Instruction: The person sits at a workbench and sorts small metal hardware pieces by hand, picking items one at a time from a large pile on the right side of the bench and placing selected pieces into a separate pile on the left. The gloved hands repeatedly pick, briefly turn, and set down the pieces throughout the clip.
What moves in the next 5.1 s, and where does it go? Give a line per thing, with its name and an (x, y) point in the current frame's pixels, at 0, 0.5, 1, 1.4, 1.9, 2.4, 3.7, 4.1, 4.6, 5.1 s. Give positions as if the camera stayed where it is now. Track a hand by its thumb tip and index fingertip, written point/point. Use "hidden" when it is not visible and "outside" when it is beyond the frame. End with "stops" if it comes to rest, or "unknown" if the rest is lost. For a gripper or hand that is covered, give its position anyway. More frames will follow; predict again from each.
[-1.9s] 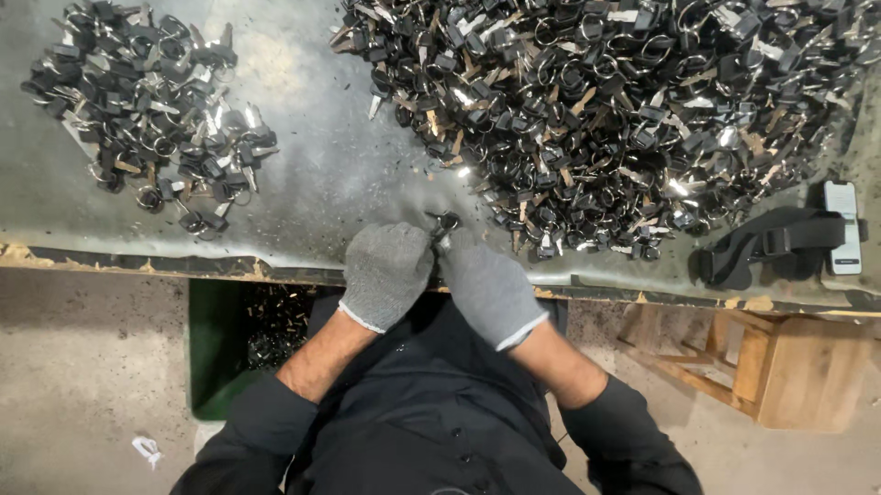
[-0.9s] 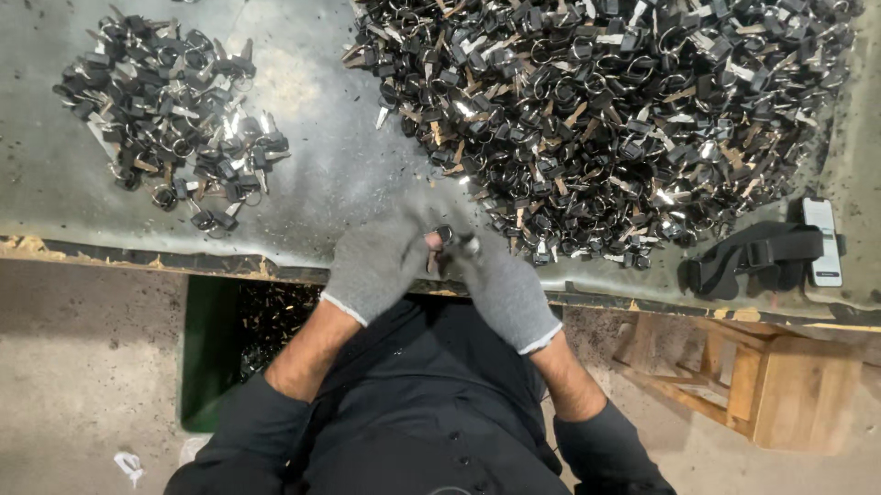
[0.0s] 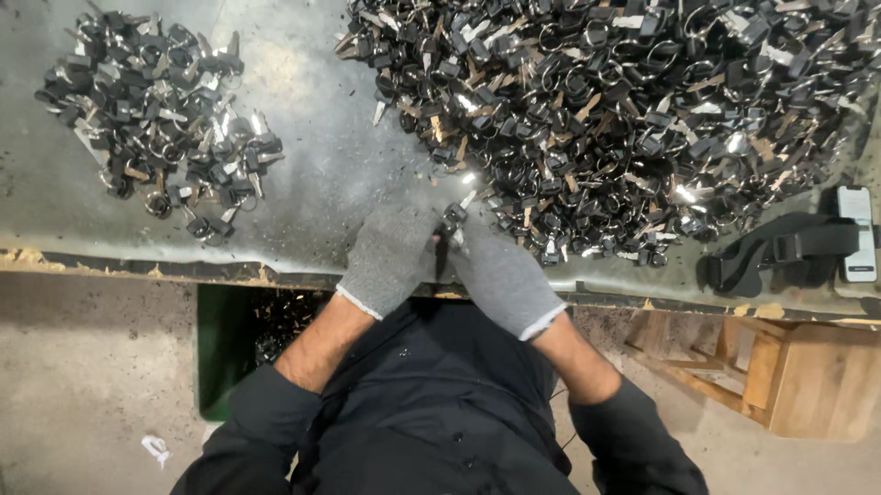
black-headed keys on a ring: (453, 219) (455, 212) (452, 211) (452, 211) (453, 213) (449, 230) (263, 173) stops
left hand: (437, 243)/(438, 216) (433, 238)/(440, 219) (434, 233)/(440, 201) (431, 236)/(441, 213) (427, 242)/(438, 229) (425, 244)/(424, 235) (469, 187)/(472, 180) (429, 231)/(437, 202) (430, 237)/(431, 214) (427, 231)/(431, 211)
right hand: (454, 254)/(470, 234) (471, 270)/(470, 236) (459, 243)/(476, 207) (457, 246)/(470, 217) (462, 257)/(468, 248) (458, 263)/(471, 238) (464, 261)/(474, 248) (455, 264)/(475, 203) (449, 252)/(470, 188) (462, 238)/(473, 226)

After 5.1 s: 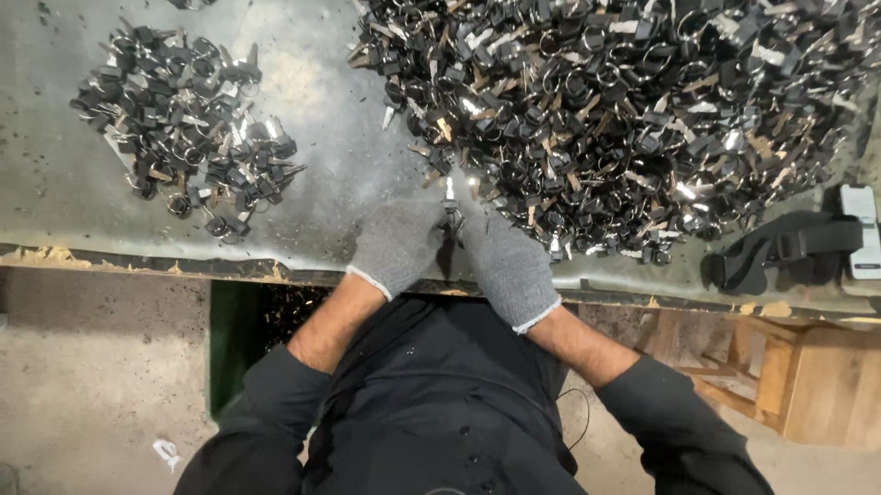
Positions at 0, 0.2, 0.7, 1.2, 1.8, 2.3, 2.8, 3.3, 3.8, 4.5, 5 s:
black-headed keys on a ring: (450, 210) (451, 220) (452, 209) (451, 220) (458, 217) (458, 214) (451, 217) (462, 222) (457, 235) (461, 213) (460, 215)
small metal blade tool: hidden hidden hidden (459, 235) (464, 234) (466, 230) (468, 219) (455, 244) (476, 250) (463, 234) (463, 234)
left hand: (435, 232)/(440, 213) (438, 233)/(444, 211) (438, 232)/(442, 202) (439, 237)/(444, 213) (439, 240)/(441, 230) (437, 242)/(439, 215) (432, 242)/(432, 224) (437, 248)/(431, 252) (451, 268)/(446, 250) (439, 236)/(439, 222) (438, 239)/(441, 232)
right hand: (470, 240)/(480, 227) (477, 238)/(486, 220) (471, 237)/(481, 219) (457, 250)/(464, 231) (459, 252)/(475, 236) (458, 249)/(477, 234) (452, 242)/(461, 233) (462, 258)/(477, 254) (470, 260)/(479, 231) (457, 251)/(475, 237) (468, 252)/(477, 240)

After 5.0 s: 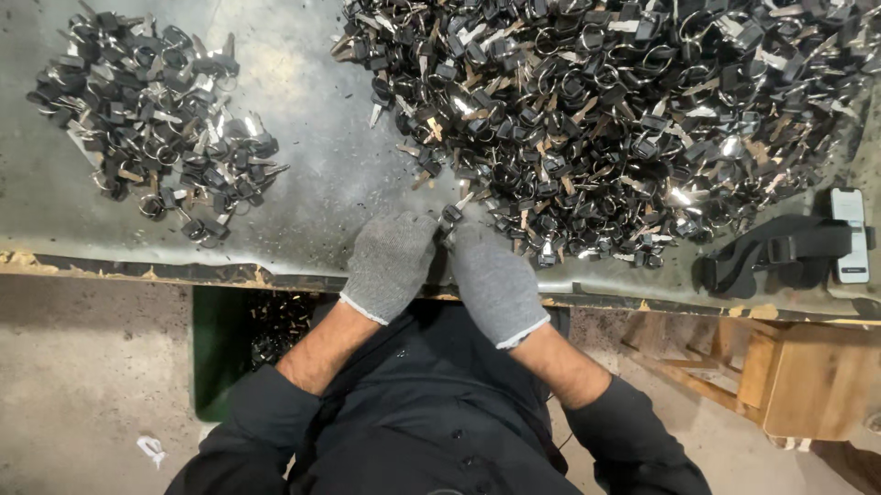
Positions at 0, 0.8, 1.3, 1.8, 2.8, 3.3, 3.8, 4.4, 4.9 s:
black-headed keys on a ring: (450, 216) (334, 210) (248, 205) stops
black-headed keys on a ring: (428, 161) (436, 192) (441, 210) (443, 203) (437, 207) (443, 212) (443, 206) (440, 214) (440, 215)
small metal blade tool: (452, 234) (452, 235) (447, 227) hidden hidden (458, 217) (447, 232) stops
left hand: (427, 239)/(430, 232) (420, 185)/(412, 163) (421, 229)/(428, 187) (425, 228)/(428, 207) (423, 233)/(430, 199) (425, 235)/(429, 197) (423, 238)/(420, 228) (428, 246)/(421, 244) (435, 248)/(424, 242)
right hand: (458, 252)/(467, 240) (453, 248)/(464, 209) (443, 247)/(458, 175) (463, 227)/(470, 201) (453, 236)/(468, 208) (455, 240)/(468, 219) (451, 242)/(466, 210) (452, 244)/(466, 213) (452, 247)/(462, 218)

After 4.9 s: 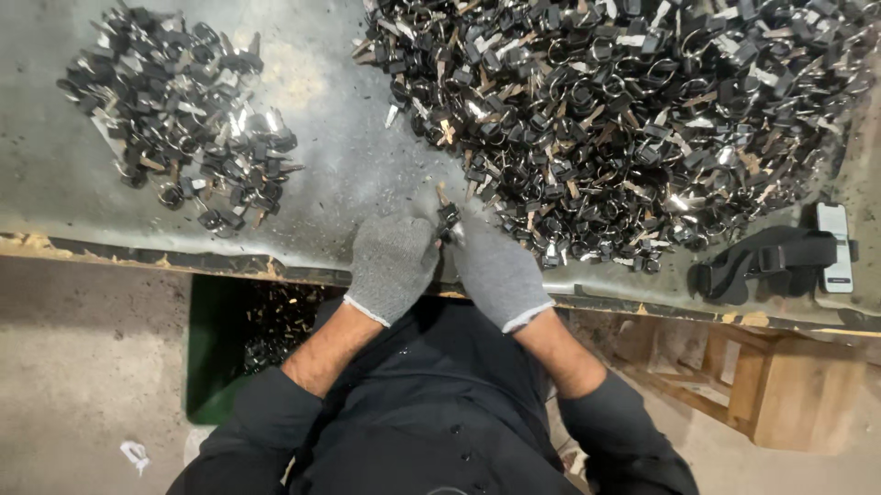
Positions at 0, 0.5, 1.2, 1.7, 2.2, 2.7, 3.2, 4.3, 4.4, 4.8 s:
black-headed keys on a ring: (447, 216) (446, 217) (444, 216) (449, 211) (446, 209) (440, 217) (450, 211) (263, 217) stops
small metal blade tool: (457, 232) (472, 237) (448, 229) (450, 223) (452, 218) (463, 212) (446, 237) (449, 222) (461, 216) (447, 216)
left hand: (440, 249)/(430, 242) (431, 224)/(432, 206) (427, 236)/(434, 218) (431, 230)/(439, 215) (429, 229)/(438, 204) (422, 233)/(427, 205) (429, 240)/(422, 246) (426, 228)/(426, 215) (425, 228)/(425, 218) (423, 228)/(433, 192)
right hand: (456, 249)/(467, 221) (459, 245)/(479, 233) (453, 240)/(460, 224) (460, 237)/(468, 212) (454, 240)/(465, 202) (447, 232)/(454, 205) (453, 253)/(466, 236) (447, 234)/(463, 221) (446, 237)/(459, 211) (462, 240)/(464, 229)

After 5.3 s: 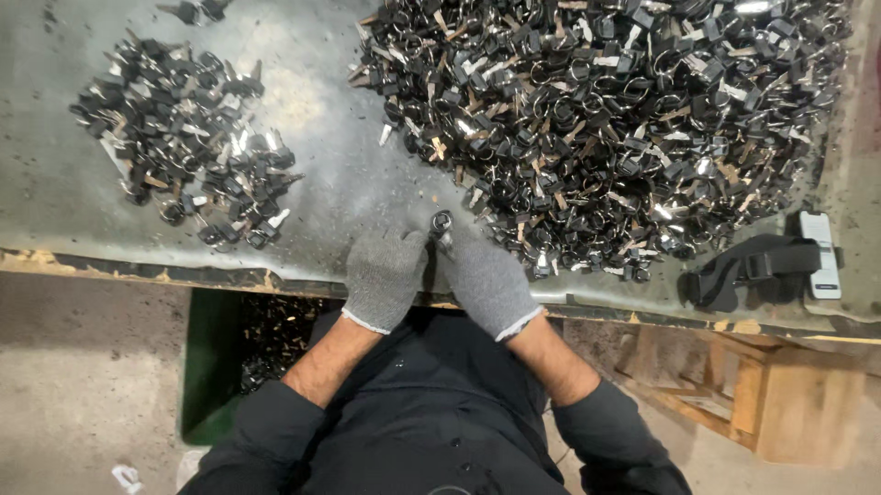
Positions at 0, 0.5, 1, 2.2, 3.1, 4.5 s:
small metal blade tool: (446, 241) (446, 251) (475, 238) (459, 234) (448, 240) (447, 241)
left hand: (423, 247)/(419, 235) (428, 256)/(419, 260) (442, 232)/(441, 218) (430, 240)/(427, 228) (428, 246)/(432, 222) (424, 253)/(415, 255)
right hand: (448, 253)/(461, 235) (442, 269)/(456, 258) (468, 259)/(479, 247) (450, 247)/(465, 234) (456, 247)/(464, 224) (444, 258)/(463, 253)

